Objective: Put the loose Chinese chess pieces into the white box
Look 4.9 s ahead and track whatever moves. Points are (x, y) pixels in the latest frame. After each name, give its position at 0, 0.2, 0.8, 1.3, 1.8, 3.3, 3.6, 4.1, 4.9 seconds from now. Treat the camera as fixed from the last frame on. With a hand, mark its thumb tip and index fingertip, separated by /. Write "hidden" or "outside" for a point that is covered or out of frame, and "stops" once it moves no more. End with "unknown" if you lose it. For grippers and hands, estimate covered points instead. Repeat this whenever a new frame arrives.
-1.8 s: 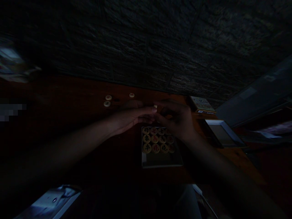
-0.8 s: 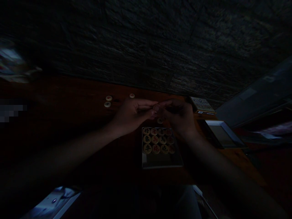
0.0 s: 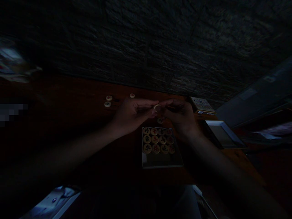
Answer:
round wooden chess piece with red character: (157, 109) (157, 110) (158, 108) (156, 109) (154, 108) (172, 149) stops
left hand: (161, 111)/(163, 104) (161, 113)/(163, 106) (161, 111)/(162, 102) (162, 109)/(160, 103) (158, 104)/(160, 106) (150, 101)/(154, 104) (149, 101)/(153, 105) (145, 96)/(150, 99) (123, 86)/(128, 87)
right hand: (155, 108)/(158, 107) (155, 108)/(157, 109) (154, 111)/(157, 106) (155, 109)/(157, 106) (154, 114)/(153, 105) (179, 151)/(175, 148) (178, 151)/(172, 149) (177, 151)/(173, 151) (163, 106)/(161, 106)

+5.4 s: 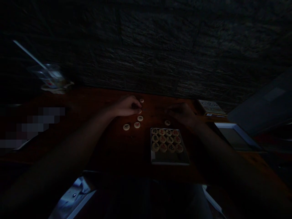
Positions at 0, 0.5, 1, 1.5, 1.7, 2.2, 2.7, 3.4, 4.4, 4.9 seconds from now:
round wooden chess piece with black character: (139, 111) (147, 108) (158, 111) stops
left hand: (141, 112)/(142, 110) (150, 109)/(152, 109) (160, 115)/(159, 103) (160, 115)/(160, 110) (160, 111)/(159, 106) (161, 113)/(159, 107) (163, 111)/(162, 109) (162, 115)/(160, 109) (161, 110)/(160, 108) (162, 115)/(161, 108)
right hand: (165, 112)/(164, 113) (162, 109)/(160, 110) (158, 111)/(157, 110) (157, 110)/(158, 112) (158, 110)/(158, 109) (156, 114)/(156, 111) (157, 108)/(157, 114) (156, 109)/(157, 111) (157, 107)/(157, 111) (156, 109)/(158, 112)

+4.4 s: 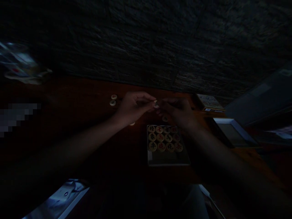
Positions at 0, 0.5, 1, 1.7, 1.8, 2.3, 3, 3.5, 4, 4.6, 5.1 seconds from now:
right hand: (155, 101)/(154, 106) (154, 104)/(155, 106) (156, 106)/(155, 101) (155, 109)/(153, 98) (154, 109)/(153, 98) (153, 111)/(152, 101) (153, 110)/(152, 99) (154, 110)/(152, 99) stops

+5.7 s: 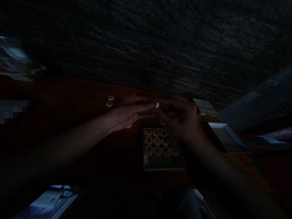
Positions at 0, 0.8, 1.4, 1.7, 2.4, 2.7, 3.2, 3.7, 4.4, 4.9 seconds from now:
left hand: (157, 104)/(158, 103) (159, 109)/(159, 103) (159, 107)/(157, 102) (159, 112)/(159, 106) (160, 109)/(157, 104) (159, 111)/(156, 105) (159, 114)/(157, 106) (158, 110)/(155, 103) (159, 109)/(156, 103) (157, 106)/(155, 105)
right hand: (155, 111)/(153, 101) (155, 109)/(156, 106) (156, 105)/(155, 102) (154, 105)/(155, 108) (156, 105)/(156, 107) (156, 106)/(156, 107) (157, 108)/(156, 108) (157, 105)/(156, 107) stops

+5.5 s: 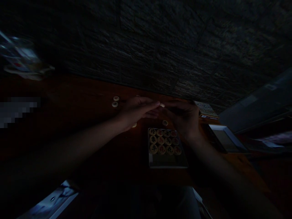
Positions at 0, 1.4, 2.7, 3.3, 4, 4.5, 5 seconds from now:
round wooden chess piece with black character: (162, 106) hidden (154, 160) stops
round wooden chess piece with black character: (165, 123) (165, 123) (165, 121) (159, 105) (158, 108) (160, 111) (159, 108)
left hand: (162, 102)/(161, 106) (158, 105)/(160, 105) (145, 94)/(149, 94) (159, 107)/(158, 104) (160, 110)/(160, 106) (164, 113)/(163, 107) (161, 106)/(160, 104)
right hand: (159, 109)/(161, 104) (165, 164)/(155, 161) (167, 123)/(165, 126) (158, 107)/(159, 102) (160, 106)/(158, 109) (159, 106)/(159, 110) (157, 112)/(158, 106)

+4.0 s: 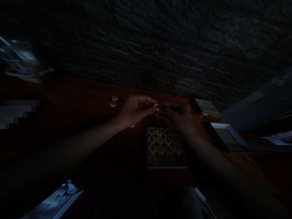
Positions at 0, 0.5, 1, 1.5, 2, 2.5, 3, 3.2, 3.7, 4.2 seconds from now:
left hand: (159, 109)/(159, 105) (162, 113)/(162, 106) (159, 105)/(159, 103) (162, 114)/(162, 106) (161, 107)/(157, 104) (160, 106)/(160, 111) (161, 106)/(161, 109) (161, 103)/(160, 110) (161, 105)/(160, 110) (162, 106)/(160, 110)
right hand: (158, 105)/(156, 108) (156, 105)/(157, 110) (156, 111)/(157, 106) (157, 105)/(159, 109) (156, 113)/(155, 106) stops

